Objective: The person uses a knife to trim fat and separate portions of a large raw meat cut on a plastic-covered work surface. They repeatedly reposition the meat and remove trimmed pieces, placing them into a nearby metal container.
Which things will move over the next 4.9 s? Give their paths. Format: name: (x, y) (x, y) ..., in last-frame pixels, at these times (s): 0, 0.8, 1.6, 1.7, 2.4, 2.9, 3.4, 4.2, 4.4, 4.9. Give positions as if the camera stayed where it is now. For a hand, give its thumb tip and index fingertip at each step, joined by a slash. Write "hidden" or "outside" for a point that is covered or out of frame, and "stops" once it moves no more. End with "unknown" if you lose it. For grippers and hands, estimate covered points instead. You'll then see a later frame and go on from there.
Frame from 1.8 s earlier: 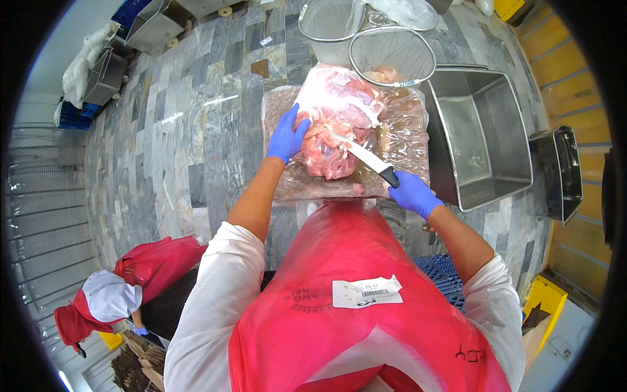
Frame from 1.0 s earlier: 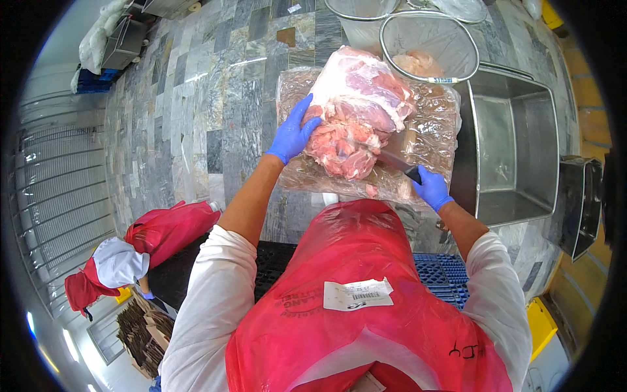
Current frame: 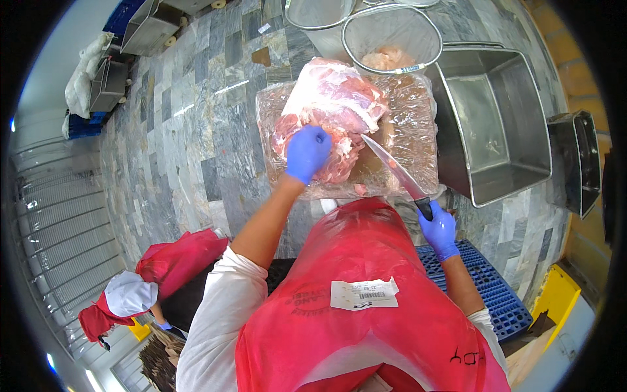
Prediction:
long knife with black handle: (402, 176) (419, 173) (423, 171) (417, 166) (401, 163) (400, 166) (392, 168) (349, 136) (369, 149) (370, 156)
left hand: (330, 137)/(322, 135) (345, 48)/(344, 50) (302, 99)/(295, 99) (300, 122)/(297, 114) (305, 130)/(302, 127) (308, 125)/(305, 129) (313, 136)/(311, 143) (327, 140)/(328, 144) (327, 142)/(328, 145) (319, 142)/(320, 148)
right hand: (419, 212)/(428, 208) (426, 213)/(433, 210) (430, 213)/(436, 209) (430, 206)/(436, 200) (423, 203)/(430, 196) (421, 206)/(428, 200) (419, 205)/(426, 188) (392, 152)/(384, 135) (409, 176)/(411, 159) (402, 185)/(408, 164)

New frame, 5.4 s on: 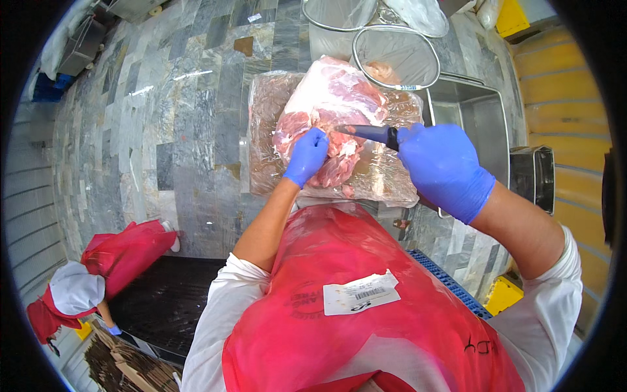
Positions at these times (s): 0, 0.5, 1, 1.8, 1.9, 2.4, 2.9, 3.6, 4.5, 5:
long knife with black handle: (372, 133) (377, 133) (364, 159) (393, 137) (388, 126) (376, 120) (366, 163) (396, 153) (375, 128) (384, 154)
left hand: (325, 138)/(325, 142) (323, 144)/(323, 147) (316, 144)/(318, 147) (323, 140)/(322, 144) (322, 140)/(321, 144) (327, 141)/(328, 145) (317, 145)/(319, 148) (326, 138)/(326, 144) (336, 140)/(339, 144) (324, 139)/(323, 144)
right hand: (413, 155)/(412, 151) (410, 148)/(411, 136) (388, 188)/(393, 172) (422, 150)/(427, 144) (420, 133)/(427, 127) (405, 119)/(415, 114) (384, 190)/(391, 176) (429, 179)/(431, 157) (404, 136)/(415, 125) (410, 180)/(413, 163)

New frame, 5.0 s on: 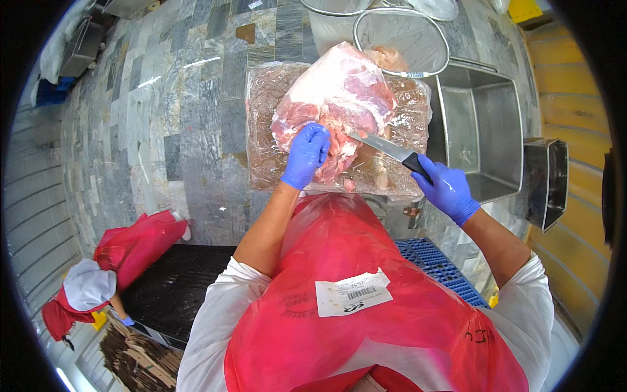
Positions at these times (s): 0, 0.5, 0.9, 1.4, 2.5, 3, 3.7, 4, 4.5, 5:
long knife with black handle: (389, 148) (383, 151) (373, 152) (375, 150) (398, 173) (384, 142) (349, 137) (417, 71) (386, 141) (389, 147)
left hand: (325, 133)/(324, 138) (309, 126)/(309, 127) (306, 123)/(308, 126) (300, 116)/(302, 118) (343, 86)/(336, 83) (303, 151)/(298, 139) (280, 143)/(280, 135) (285, 141)/(283, 133) (294, 132)/(280, 127) (307, 95)/(293, 87)
right hand: (415, 176)/(420, 158) (402, 179)/(407, 158) (395, 183)/(402, 163) (392, 178)/(397, 159) (413, 211)/(420, 195) (410, 170)/(416, 154) (369, 170)/(376, 157) (417, 111)/(412, 116) (399, 175)/(401, 173) (401, 183)/(404, 181)

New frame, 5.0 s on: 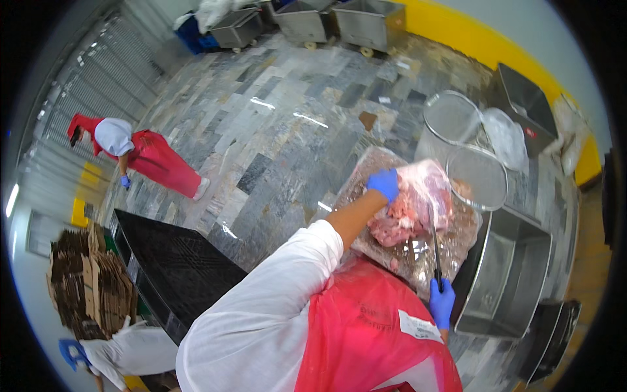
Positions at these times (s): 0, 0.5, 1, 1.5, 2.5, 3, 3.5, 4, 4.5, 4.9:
long knife with black handle: (436, 250) (432, 264) (428, 266) (425, 268) (428, 276) (421, 277) (415, 279) (418, 281) (419, 284) (421, 279)
left hand: (399, 186)/(392, 176) (378, 175)/(368, 170) (381, 198)/(381, 191) (384, 214)/(386, 198) (410, 225)/(410, 215) (393, 222)/(393, 211) (380, 211)/(390, 203) (375, 202)/(379, 195) (393, 192)/(399, 166) (391, 204)/(382, 174)
right hand: (433, 281)/(435, 282) (428, 295)/(434, 294) (424, 299)/(429, 297) (422, 303)/(429, 300) (425, 307)/(433, 303) (419, 307)/(427, 303) (420, 312)/(429, 302) (420, 314)/(430, 303) (418, 318)/(429, 307) (419, 310)/(426, 303)

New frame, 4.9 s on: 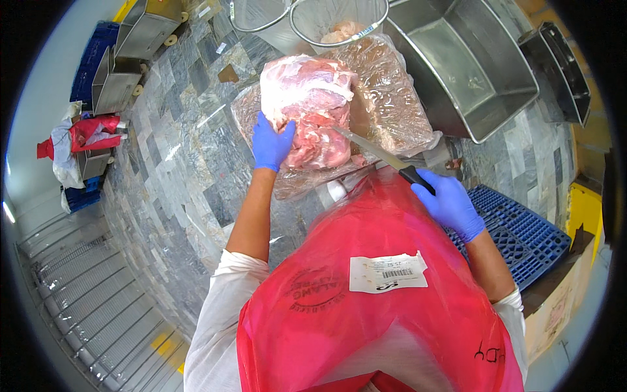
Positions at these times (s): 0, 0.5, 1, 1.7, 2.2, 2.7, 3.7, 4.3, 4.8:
long knife with black handle: (387, 158) (388, 122) (385, 141) (355, 143) (393, 155) (388, 117) (372, 144) (395, 142) (370, 114)
large raw meat cut: (308, 111) (312, 112) (312, 114) (304, 110) (311, 111) (319, 113) (312, 115) (321, 113) (323, 110)
left hand: (294, 124)/(260, 113) (294, 86)/(257, 73) (293, 93)/(255, 91) (277, 88)/(255, 91) (291, 84)/(259, 67) (300, 73)/(276, 63) (286, 73)/(264, 70) (286, 83)/(260, 82) (287, 83)/(261, 85)
right hand: (416, 189)/(417, 172) (418, 134)/(433, 130) (407, 165)/(415, 153) (363, 176)/(375, 163) (422, 193)/(428, 172) (422, 129)/(430, 122) (385, 176)/(394, 158) (431, 174)/(429, 149) (401, 134)/(396, 109)

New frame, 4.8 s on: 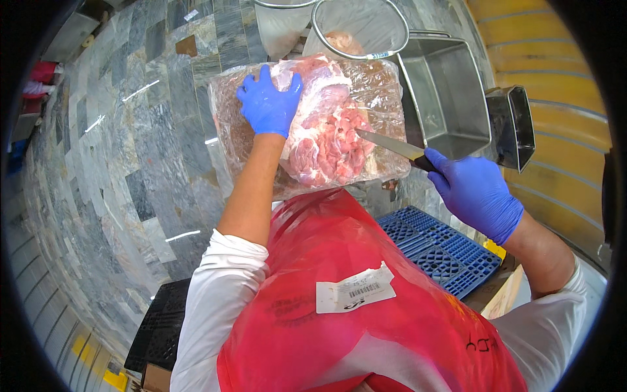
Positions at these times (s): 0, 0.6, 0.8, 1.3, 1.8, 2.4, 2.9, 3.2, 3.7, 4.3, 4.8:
long knife with black handle: (402, 149) (374, 164) (358, 171) (368, 176) (389, 171) (428, 145) (419, 142) (405, 152) (389, 158) (349, 167) (399, 175)
large raw meat cut: (321, 120) (313, 120) (302, 119) (314, 115) (315, 120) (313, 121) (312, 120) (310, 119) (302, 120) (291, 123) (296, 124)
left hand: (299, 78)/(263, 68) (293, 76)/(257, 65) (279, 73)/(246, 66) (338, 135)/(326, 106) (324, 145)/(323, 125) (324, 152)/(328, 127) (331, 152)/(336, 128) (336, 150)/(338, 127) (279, 80)/(266, 56) (271, 72)/(253, 57) (273, 75)/(255, 58)
right hand: (430, 177)/(427, 153) (386, 199)/(391, 178) (358, 194)/(367, 175) (381, 212)/(385, 193) (408, 209)/(412, 186) (454, 160)/(444, 148) (448, 152)/(439, 147) (431, 172)/(421, 162) (411, 194)/(409, 171) (363, 199)/(366, 181) (429, 201)/(422, 187)

